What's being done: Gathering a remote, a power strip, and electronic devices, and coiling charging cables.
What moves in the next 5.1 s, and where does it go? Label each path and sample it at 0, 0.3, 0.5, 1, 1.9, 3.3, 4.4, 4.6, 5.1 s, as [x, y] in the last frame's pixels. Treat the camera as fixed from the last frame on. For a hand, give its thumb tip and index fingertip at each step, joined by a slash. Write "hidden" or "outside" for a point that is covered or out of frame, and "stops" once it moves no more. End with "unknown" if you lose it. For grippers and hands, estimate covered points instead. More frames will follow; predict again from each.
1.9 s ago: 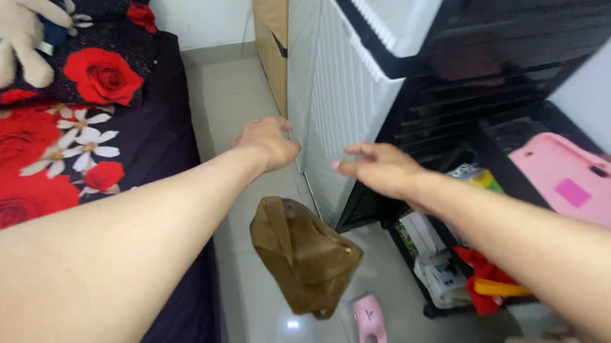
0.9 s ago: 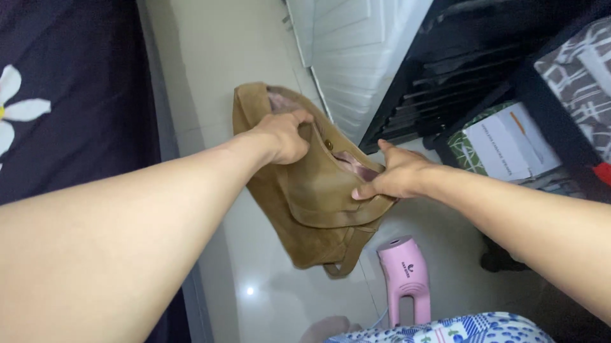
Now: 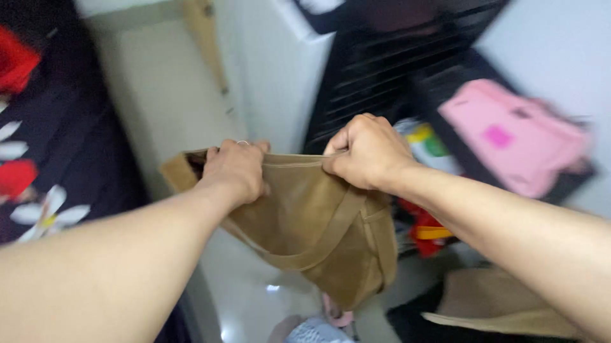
brown tote bag: [305, 221] [370, 194] [449, 179] outside [567, 120] hidden hidden hidden hidden
left hand: [267, 190]/[266, 155] [358, 116]/[366, 99] [459, 56]/[467, 60] outside outside outside unknown
right hand: [332, 163]/[326, 162] [492, 108]/[481, 109] outside outside outside outside unknown

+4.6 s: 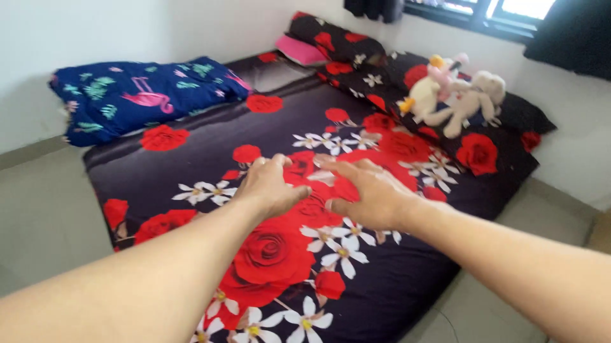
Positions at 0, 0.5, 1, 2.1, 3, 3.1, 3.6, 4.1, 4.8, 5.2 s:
black remote control: hidden [255, 213] [255, 213] [255, 213] [255, 213] [255, 213] [255, 213] [255, 213] [255, 213] [267, 202]
left hand: [309, 193]/[285, 161] [197, 197]/[182, 166] [100, 191]/[98, 159] [137, 129]/[143, 114] [189, 120]/[197, 107] [189, 119]/[198, 106] [213, 129]/[222, 114] [251, 169]/[260, 155] [265, 201]/[274, 193] [268, 209]/[272, 205]
right hand: [329, 209]/[320, 160] [210, 219]/[213, 172] [105, 212]/[123, 168] [216, 155]/[223, 130] [201, 144]/[222, 123] [197, 140]/[219, 120] [214, 146]/[239, 127] [252, 183]/[277, 175] [269, 206]/[283, 207] [265, 210]/[274, 209]

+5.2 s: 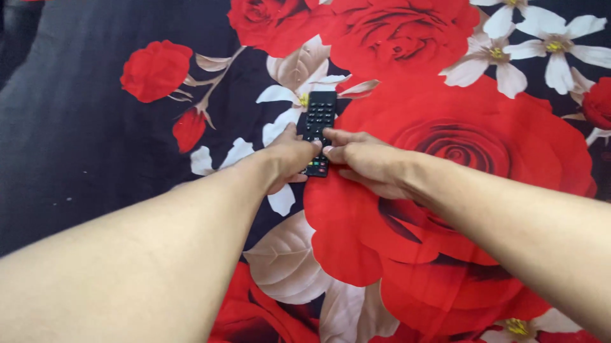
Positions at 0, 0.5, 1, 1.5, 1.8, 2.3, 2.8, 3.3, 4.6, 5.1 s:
black remote control: [319, 132] [336, 120] hidden hidden hidden hidden hidden hidden hidden hidden
left hand: [321, 143]/[307, 129] [329, 144]/[336, 130] unknown
right hand: [326, 152]/[323, 132] [351, 143]/[359, 110] unknown

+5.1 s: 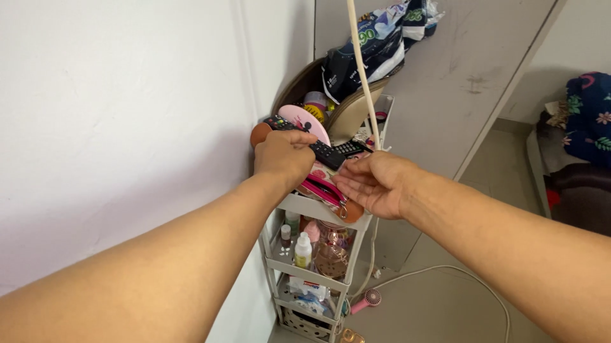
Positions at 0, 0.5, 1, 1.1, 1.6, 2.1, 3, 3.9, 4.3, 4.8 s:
black remote control: [311, 145] [307, 125] [307, 125] [307, 125] hidden hidden hidden hidden hidden hidden
left hand: [306, 153]/[314, 140] [355, 151]/[359, 148] [547, 267]/[526, 259] outside outside unknown
right hand: [348, 163]/[350, 161] [406, 171]/[398, 180] outside outside unknown

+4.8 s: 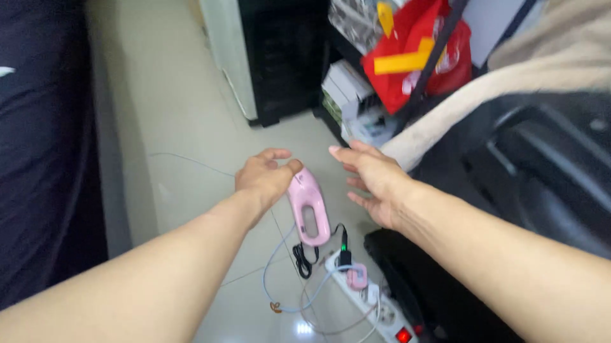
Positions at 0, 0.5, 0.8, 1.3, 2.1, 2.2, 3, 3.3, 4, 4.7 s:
pink handheld vacuum: [308, 202] [308, 202] [308, 202] [308, 202] [295, 193] [294, 197] [306, 206] [276, 203] [199, 198] outside
white power strip with chargers: [370, 300] [370, 300] [370, 300] [370, 300] [359, 273] [356, 270] [347, 268] [330, 247] [298, 264] outside
bundled black cable: [302, 260] [302, 260] [302, 260] [302, 260] [302, 260] [300, 261] [286, 270] [290, 252] [262, 250] hidden
left hand: [299, 166]/[287, 155] [309, 199]/[303, 190] [313, 217]/[308, 207] [319, 235]/[311, 221] [309, 245]/[306, 220] [305, 251]/[299, 230] [312, 241]/[304, 241] [295, 212]/[297, 217] [229, 214]/[224, 212] outside
right hand: [333, 153]/[350, 143] [328, 193]/[345, 189] [331, 220]/[349, 216] [330, 246]/[348, 236] [337, 248]/[340, 237] [334, 246]/[336, 235] [332, 253]/[332, 244] [326, 239]/[324, 225] [300, 246]/[293, 222] outside

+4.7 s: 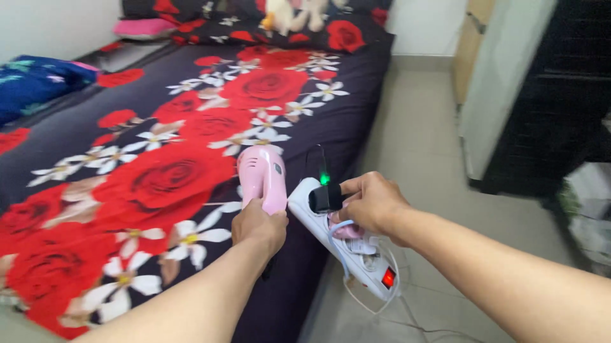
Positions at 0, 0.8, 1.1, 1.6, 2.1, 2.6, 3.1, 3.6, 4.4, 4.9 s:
pink handheld vacuum: [263, 178] [186, 175] [193, 172] [200, 172] [200, 172] [215, 174] [219, 170] [210, 161] [200, 164] [198, 169]
white power strip with chargers: [345, 239] [250, 213] [238, 201] [256, 202] [260, 198] [273, 202] [278, 204] [273, 203] [262, 202] [272, 211]
bundled black cable: hidden hidden hidden hidden [182, 212] [202, 221] [220, 229] [206, 210] [219, 228] [226, 238]
left hand: [283, 214]/[261, 202] [191, 215]/[184, 205] [214, 199]/[202, 174] [235, 188]/[223, 200] [240, 184]/[236, 197] [232, 217]/[197, 226] [232, 209]/[222, 221] [218, 195]/[226, 199] [188, 193]/[183, 212] [235, 236]/[233, 240]
right hand: [332, 222]/[330, 198] [244, 192]/[247, 191] [230, 189]/[237, 189] [248, 191]/[239, 187] [244, 205]/[242, 185] [258, 193]/[254, 192] [255, 190]/[257, 196] [246, 192]/[251, 178] [248, 185]/[241, 184] [269, 193]/[262, 193]

